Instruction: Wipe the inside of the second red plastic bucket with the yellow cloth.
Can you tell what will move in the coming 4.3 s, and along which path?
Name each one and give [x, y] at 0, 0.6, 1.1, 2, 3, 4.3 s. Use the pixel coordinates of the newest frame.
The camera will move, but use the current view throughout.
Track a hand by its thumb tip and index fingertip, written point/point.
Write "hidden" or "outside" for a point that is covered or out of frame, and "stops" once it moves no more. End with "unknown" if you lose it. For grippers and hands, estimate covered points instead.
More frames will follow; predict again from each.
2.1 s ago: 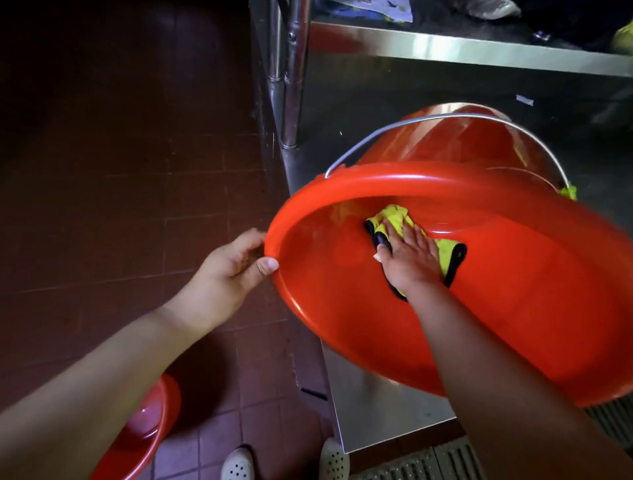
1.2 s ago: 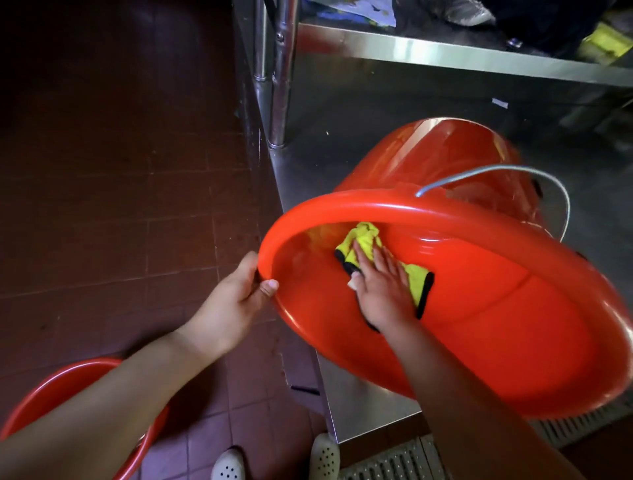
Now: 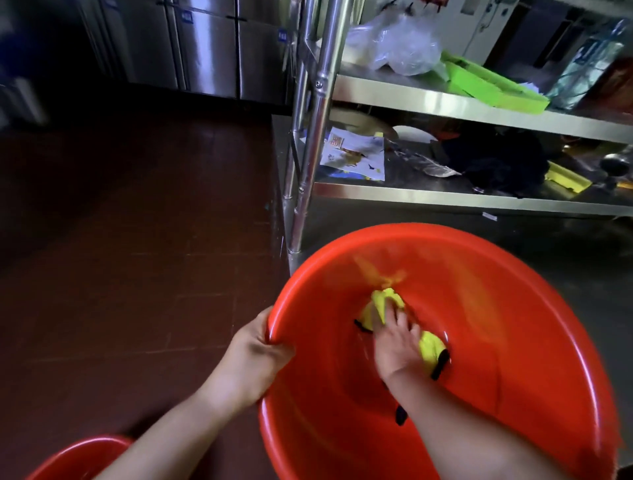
red plastic bucket with wire handle: [435, 356] [457, 361] [406, 364] [384, 355] [386, 351] [405, 374]
yellow cloth with black trim: [402, 338] [380, 352] [378, 352] [372, 357] [366, 352] [401, 358]
left hand: [288, 352]/[304, 324] [338, 297]/[338, 282] [270, 323]/[277, 304] [255, 323]/[258, 307] [257, 320]/[262, 305] [281, 318]/[282, 309]
right hand: [381, 329]/[372, 303] [357, 378]/[348, 354] [355, 368]/[338, 337] [353, 364]/[343, 333] [350, 352]/[342, 333] [381, 371]/[391, 348]

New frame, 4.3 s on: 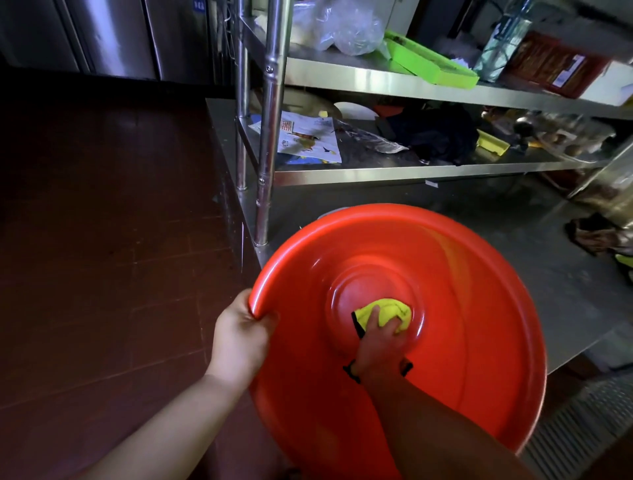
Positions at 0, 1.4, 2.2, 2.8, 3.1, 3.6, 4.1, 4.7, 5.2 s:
red plastic bucket with wire handle: [398, 341] [415, 319] [397, 325] [369, 312] [402, 329] [393, 312] [399, 329] [383, 311] [408, 330]
yellow cloth with black trim: [382, 327] [382, 221] [384, 223] [432, 234] [410, 221] [428, 213] [419, 222] [447, 226] [418, 222]
left hand: [273, 314]/[274, 306] [312, 287]/[324, 266] [324, 248]/[327, 226] [278, 263]/[270, 247] [319, 253]/[309, 203] [315, 252]/[319, 244] [356, 234]/[350, 230] [319, 246]/[322, 233] [365, 238]/[361, 214]
right hand: [367, 342]/[371, 319] [372, 245]/[363, 191] [363, 234]/[349, 174] [422, 230]/[445, 183] [399, 224]/[391, 174] [417, 225]/[426, 173] [418, 229]/[401, 176] [464, 235]/[464, 182] [419, 217]/[395, 171]

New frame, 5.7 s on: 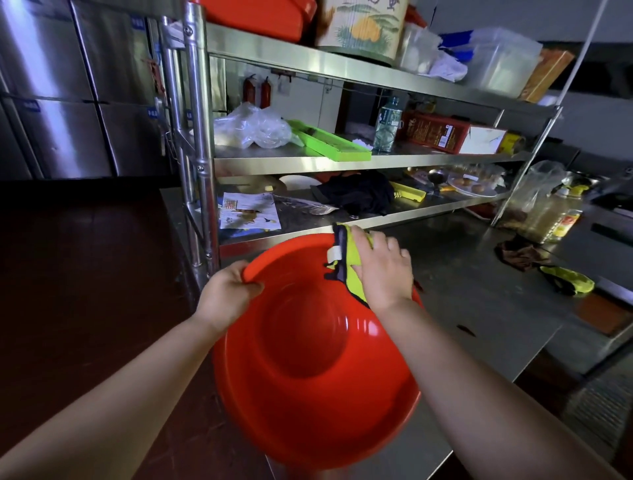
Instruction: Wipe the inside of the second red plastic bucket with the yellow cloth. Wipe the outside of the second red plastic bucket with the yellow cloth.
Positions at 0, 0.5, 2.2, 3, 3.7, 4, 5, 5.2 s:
red plastic bucket with wire handle: [316, 348] [322, 360] [319, 310] [334, 329] [334, 329] [334, 329] [346, 382] [329, 369]
yellow cloth with black trim: [354, 264] [334, 265] [413, 333] [436, 334] [454, 351] [444, 357] [407, 331] [391, 326]
left hand: [263, 286]/[259, 279] [272, 284]/[267, 268] [274, 313]/[265, 322] [433, 310]/[436, 305] [456, 332]/[452, 320] [390, 352]/[407, 320] [336, 271]/[337, 275] [310, 275]/[309, 275]
right hand: [355, 272]/[360, 231] [336, 264]/[322, 224] [424, 321]/[427, 287] [443, 345]/[443, 304] [458, 278]/[462, 312] [450, 301]/[471, 324] [371, 361]/[365, 311] [363, 346]/[354, 315]

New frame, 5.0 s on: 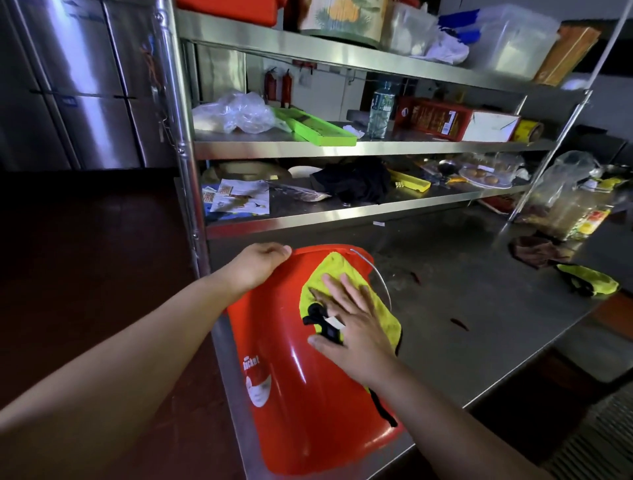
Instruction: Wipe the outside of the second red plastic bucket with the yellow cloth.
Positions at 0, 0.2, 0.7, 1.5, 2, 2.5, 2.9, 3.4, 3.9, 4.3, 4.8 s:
red plastic bucket with wire handle: [312, 361] [300, 348] [309, 352] [319, 340] [326, 356] [321, 349] [322, 359] [305, 360] [306, 353] [312, 366] [297, 358]
yellow cloth with black trim: [348, 307] [343, 305] [354, 356] [371, 342] [333, 292] [380, 370] [335, 321] [310, 355] [315, 421] [307, 297] [322, 369]
left hand: [291, 248]/[293, 253] [269, 252]/[272, 253] [286, 251]/[283, 259] [269, 260]/[272, 282] [282, 252]/[272, 283] [294, 247]/[284, 268] [269, 256]/[260, 285] [226, 272]/[215, 304] [272, 248]/[276, 254] [254, 260]/[263, 260] [229, 265]/[239, 272]
right hand: [308, 333]/[310, 286] [311, 321]/[308, 292] [340, 396]/[310, 368] [362, 377]/[330, 349] [308, 298]/[289, 273] [373, 404]/[340, 374] [315, 339]/[291, 322] [297, 382]/[264, 368] [301, 463]/[264, 434] [294, 303]/[267, 291] [317, 398]/[279, 386]

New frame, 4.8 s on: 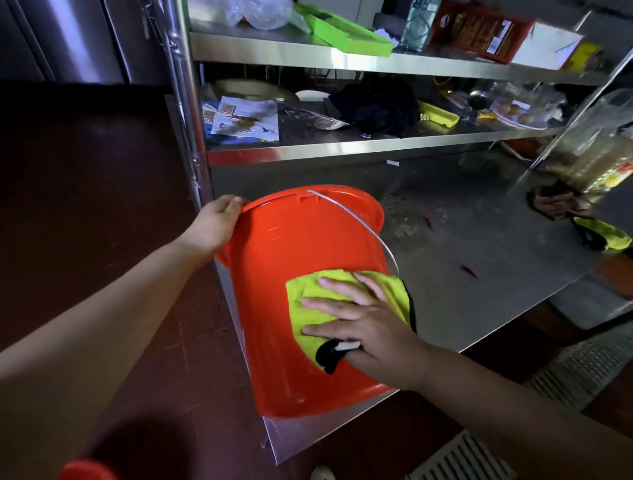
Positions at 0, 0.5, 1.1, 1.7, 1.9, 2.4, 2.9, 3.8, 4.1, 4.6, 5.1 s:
red plastic bucket with wire handle: [309, 297] [315, 300] [317, 299] [310, 297] [317, 300] [309, 296] [318, 291] [300, 291] [301, 296] [321, 298] [321, 297]
yellow cloth with black trim: [348, 314] [342, 319] [336, 250] [350, 319] [342, 247] [349, 301] [354, 341] [342, 334] [340, 314] [332, 228] [370, 347]
left hand: [240, 194]/[252, 204] [325, 180]/[310, 187] [303, 186]/[301, 197] [298, 181]/[297, 189] [297, 181]/[295, 190] [267, 189]/[251, 172] [309, 185]/[303, 187] [263, 189]/[264, 187] [263, 186]/[268, 185] [259, 195]/[270, 199] [291, 189]/[290, 188]
right hand: [341, 342]/[301, 329] [332, 349]/[290, 330] [317, 261]/[288, 247] [348, 343]/[310, 329] [337, 260]/[303, 240] [343, 325]/[305, 312] [346, 376]/[309, 359] [343, 365]/[300, 353] [341, 333]/[304, 331] [317, 236]/[284, 226] [372, 374]/[331, 361]

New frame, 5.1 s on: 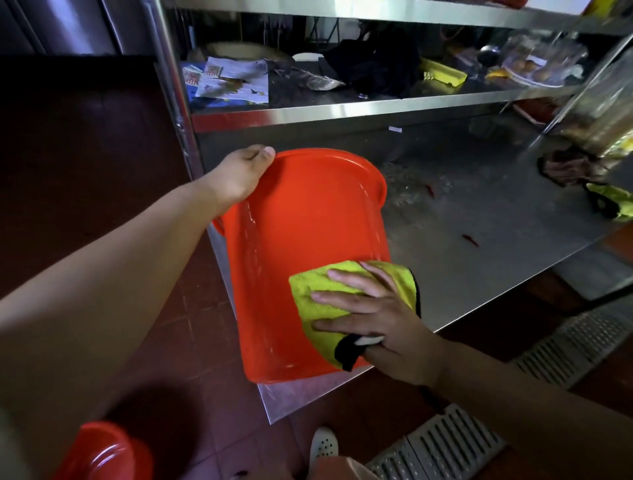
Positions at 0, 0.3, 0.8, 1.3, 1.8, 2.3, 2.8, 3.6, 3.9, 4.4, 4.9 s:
red plastic bucket with wire handle: [310, 262] [310, 267] [305, 263] [300, 261] [302, 265] [296, 260] [310, 260] [312, 251] [310, 247] [304, 252] [310, 254]
yellow cloth with black trim: [353, 309] [333, 230] [325, 247] [326, 246] [313, 193] [339, 313] [325, 181] [336, 212] [324, 170] [348, 294] [325, 173]
left hand: [273, 147]/[274, 148] [268, 145]/[272, 151] [231, 155]/[242, 176] [229, 154]/[236, 180] [256, 144]/[261, 153] [259, 143]/[261, 143] [252, 150]/[260, 163] [226, 161]/[237, 176] [219, 159]/[232, 170] [264, 141]/[268, 140] [262, 146]/[269, 157]
right hand: [354, 335]/[312, 323] [330, 241]/[294, 230] [319, 269]/[281, 259] [328, 258]/[291, 254] [296, 204]/[262, 192] [344, 344]/[301, 334] [312, 191]/[282, 176] [312, 230]/[300, 214] [293, 179]/[287, 168] [324, 342]/[306, 316] [297, 184]/[296, 177]

